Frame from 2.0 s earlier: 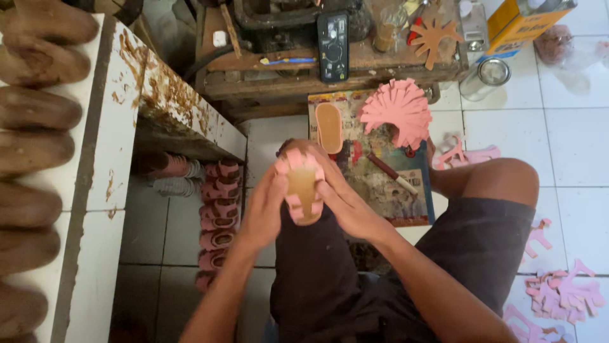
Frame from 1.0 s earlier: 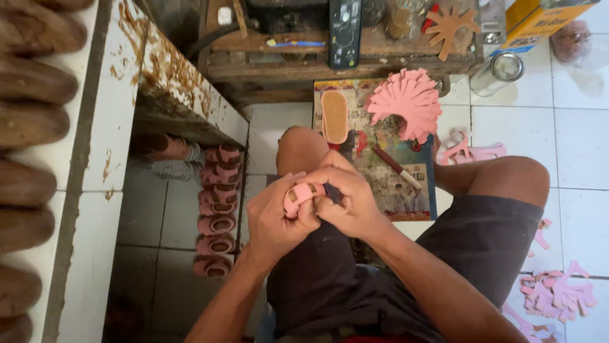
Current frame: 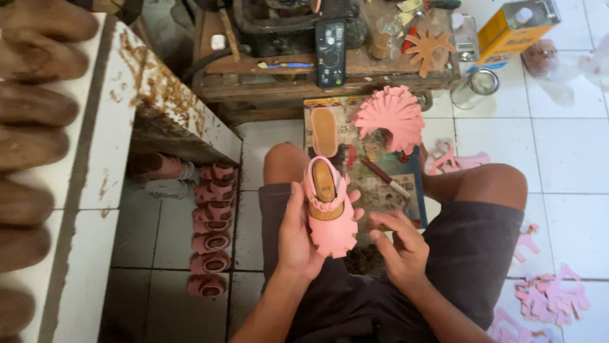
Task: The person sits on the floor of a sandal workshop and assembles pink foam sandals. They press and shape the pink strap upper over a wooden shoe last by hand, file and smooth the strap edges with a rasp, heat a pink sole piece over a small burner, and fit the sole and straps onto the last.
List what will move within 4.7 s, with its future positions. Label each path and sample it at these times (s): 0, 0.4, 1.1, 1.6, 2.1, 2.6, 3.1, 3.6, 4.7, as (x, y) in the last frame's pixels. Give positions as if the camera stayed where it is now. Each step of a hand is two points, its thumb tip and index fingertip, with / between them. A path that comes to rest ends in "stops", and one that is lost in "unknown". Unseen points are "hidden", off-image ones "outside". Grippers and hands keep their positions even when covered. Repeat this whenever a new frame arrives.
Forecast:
pink sandal on a wooden last: (329, 208) (344, 211) (274, 217) (277, 201) (291, 190) (295, 189) (302, 190) stops
tubular rasp with dark red sandpaper: (384, 178) (384, 178) (384, 178) (375, 173) (309, 210) (342, 195) (321, 208) (315, 189) (331, 183)
left hand: (292, 184)/(337, 174) (320, 188)/(340, 176) (259, 221)/(271, 189) (260, 183)/(271, 167) (287, 169)/(290, 156) (293, 171)/(293, 156) (299, 170)/(301, 154) (292, 170)/(301, 158) (295, 173)/(308, 167)
right hand: (372, 233)/(372, 218) (365, 236)/(357, 255) (357, 214)/(352, 226) (374, 182)/(374, 173) (321, 217)/(312, 198) (345, 202)/(337, 182) (340, 221)/(335, 200) (329, 204)/(325, 185) (343, 198)/(339, 177)

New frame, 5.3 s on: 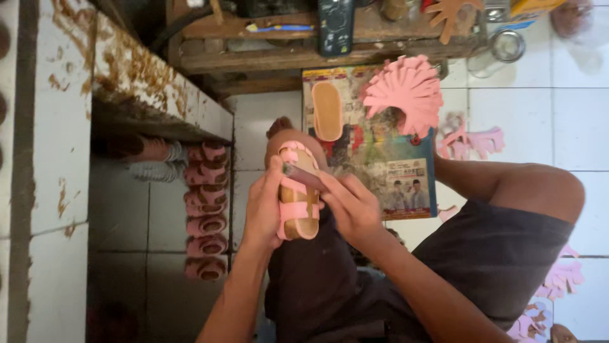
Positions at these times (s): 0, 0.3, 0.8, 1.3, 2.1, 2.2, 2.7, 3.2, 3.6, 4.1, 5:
pink sandal on a wooden last: (299, 192) (302, 193) (293, 197) (295, 202) (303, 206) (304, 209) (303, 205) (300, 185) (302, 190) (310, 191) (304, 202)
tubular rasp with dark red sandpaper: (316, 182) (308, 177) (347, 170) (348, 180) (349, 188) (320, 196) (338, 193) (346, 179) (353, 193) (325, 199) (343, 198)
left hand: (273, 162)/(303, 167) (286, 165)/(307, 172) (305, 200)/(291, 157) (313, 211)/(314, 175) (319, 216)/(327, 180) (320, 210)/(328, 180) (314, 214)/(330, 177) (319, 209)/(321, 160) (320, 212)/(321, 165) (324, 214)/(325, 164) (322, 216)/(319, 171)
right hand: (328, 194)/(323, 173) (327, 196)/(324, 177) (357, 186)/(352, 162) (351, 190)/(341, 167) (358, 195)/(348, 174) (344, 204)/(336, 186) (340, 197)/(333, 178) (351, 185)/(344, 164) (358, 196)/(353, 174) (345, 207)/(339, 187) (348, 203)/(339, 181)

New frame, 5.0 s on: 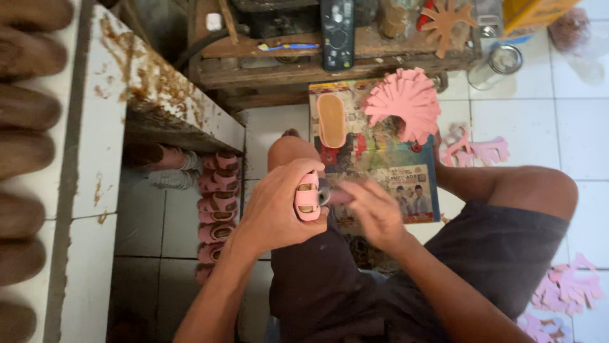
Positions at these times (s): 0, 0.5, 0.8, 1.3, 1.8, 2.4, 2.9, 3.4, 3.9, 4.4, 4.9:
pink sandal on a wooden last: (306, 196) (316, 206) (310, 202) (368, 239) (323, 199) (319, 198) (323, 201) (303, 198) (296, 185) (297, 184) (306, 191)
tubular rasp with dark red sandpaper: (344, 196) (355, 204) (354, 198) (356, 160) (371, 177) (370, 229) (354, 231) (376, 213) (328, 212) (348, 196) (326, 220)
left hand: (324, 210)/(320, 166) (328, 222)/(330, 177) (326, 217)/(326, 172) (373, 245)/(377, 190) (315, 170)/(320, 179) (308, 170)/(317, 168) (311, 177)/(322, 168) (290, 174)/(301, 161) (294, 169)/(272, 146) (295, 165)/(275, 145) (291, 167)/(283, 151)
right hand: (349, 201)/(340, 180) (366, 206)/(358, 184) (360, 205)/(352, 183) (355, 217)/(364, 184) (378, 189)/(374, 166) (378, 231)/(377, 212) (367, 233)/(364, 214) (383, 217)/(378, 199) (338, 214)/(331, 198) (353, 204)/(346, 187) (341, 224)/(337, 205)

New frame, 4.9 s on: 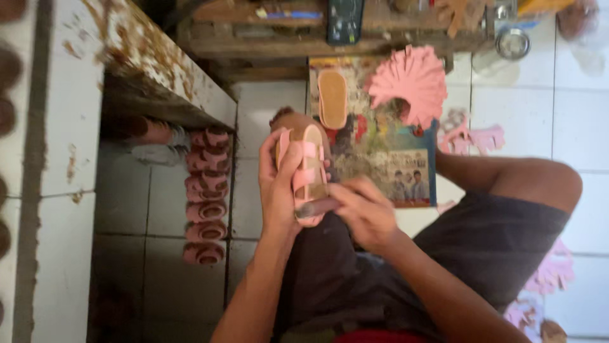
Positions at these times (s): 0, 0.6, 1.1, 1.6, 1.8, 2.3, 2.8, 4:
pink sandal on a wooden last: (306, 174) (308, 182) (311, 183) (309, 182) (308, 185) (309, 188) (307, 189) (343, 204)
tubular rasp with dark red sandpaper: (327, 205) (338, 188) (349, 181) (321, 200) (360, 173) (325, 173) (355, 166) (398, 261)
left hand: (293, 147)/(283, 129) (304, 153)/(296, 133) (309, 156)/(301, 139) (306, 156)/(300, 136) (303, 156)/(299, 138) (305, 157)/(297, 135) (305, 165)/(298, 142) (271, 175)/(335, 167)
right hand: (342, 210)/(340, 191) (347, 189)/(342, 170) (358, 186)/(350, 166) (346, 204)/(341, 185) (364, 181)/(358, 159) (350, 183)/(346, 163) (356, 177)/(351, 153) (358, 234)/(378, 201)

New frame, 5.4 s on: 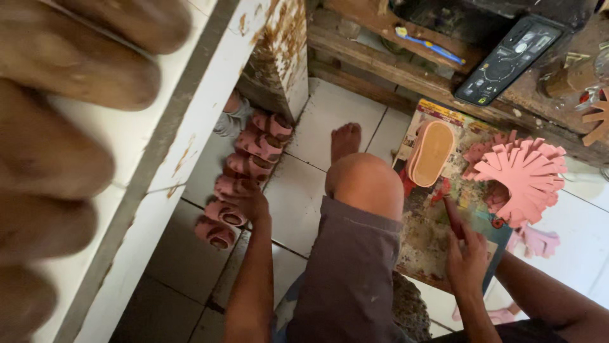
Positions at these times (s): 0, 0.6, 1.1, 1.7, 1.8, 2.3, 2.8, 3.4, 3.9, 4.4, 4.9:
tubular rasp with dark red sandpaper: (455, 221) (451, 197) (453, 205) (463, 211) stops
light brown wooden shoe last: hidden outside outside (381, 268) (417, 255) (434, 229) (422, 225) stops
light brown wooden shoe last: hidden outside outside (416, 298) (433, 281) (443, 259) (453, 249) (447, 244) stops
pink sole piece with tan backing: (433, 152) (433, 152) (433, 152) (433, 152) (433, 152) (433, 152) (433, 156) (538, 120) outside outside outside
pink sole piece with tan backing: outside outside outside outside outside outside outside outside outside outside (440, 115)
left hand: (243, 163)/(207, 176) outside outside (390, 309)/(384, 281) (423, 282)/(420, 261) (448, 209)/(447, 201) (456, 150)/(455, 110) outside outside outside (443, 150)/(440, 123)
right hand: (449, 225)/(459, 211) (464, 180)/(494, 167) (478, 214)/(491, 206) (467, 294)/(443, 247) (473, 269)/(454, 242) (471, 233)/(466, 223) (472, 219)/(500, 206) (555, 136)/(534, 135) outside (546, 12)/outside (412, 243)/(459, 223)

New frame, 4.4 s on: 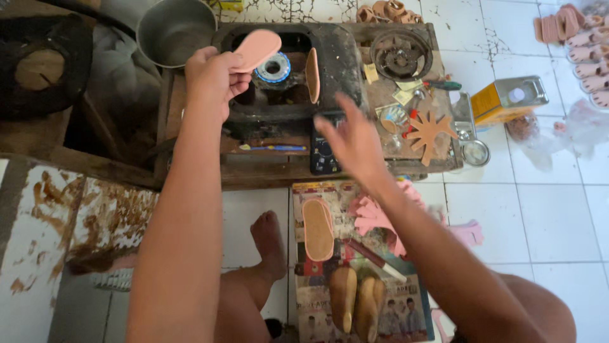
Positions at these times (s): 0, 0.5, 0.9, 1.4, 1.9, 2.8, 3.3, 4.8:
light brown wooden shoe last: (369, 307) (371, 300) (378, 314) outside outside (413, 271) (419, 244) outside
pink sole piece with tan backing: (254, 51) (297, 208) (317, 302) (362, 320) (369, 320) (390, 244) (394, 220) (372, 322)
pink strap upper with tan backing: (379, 214) (379, 214) (379, 214) (379, 214) (379, 214) (389, 202) (398, 193) (444, 342)
left hand: (247, 38)/(236, 36) (299, 250)/(289, 226) (322, 342)/(309, 308) outside/(363, 327) outside/(376, 333) (435, 304)/(403, 239) (436, 263)/(408, 206) outside
right hand: (315, 120)/(338, 92) (345, 317)/(375, 274) (389, 329)/(385, 320) outside outside (407, 205)/(396, 199) (410, 201)/(402, 200) outside

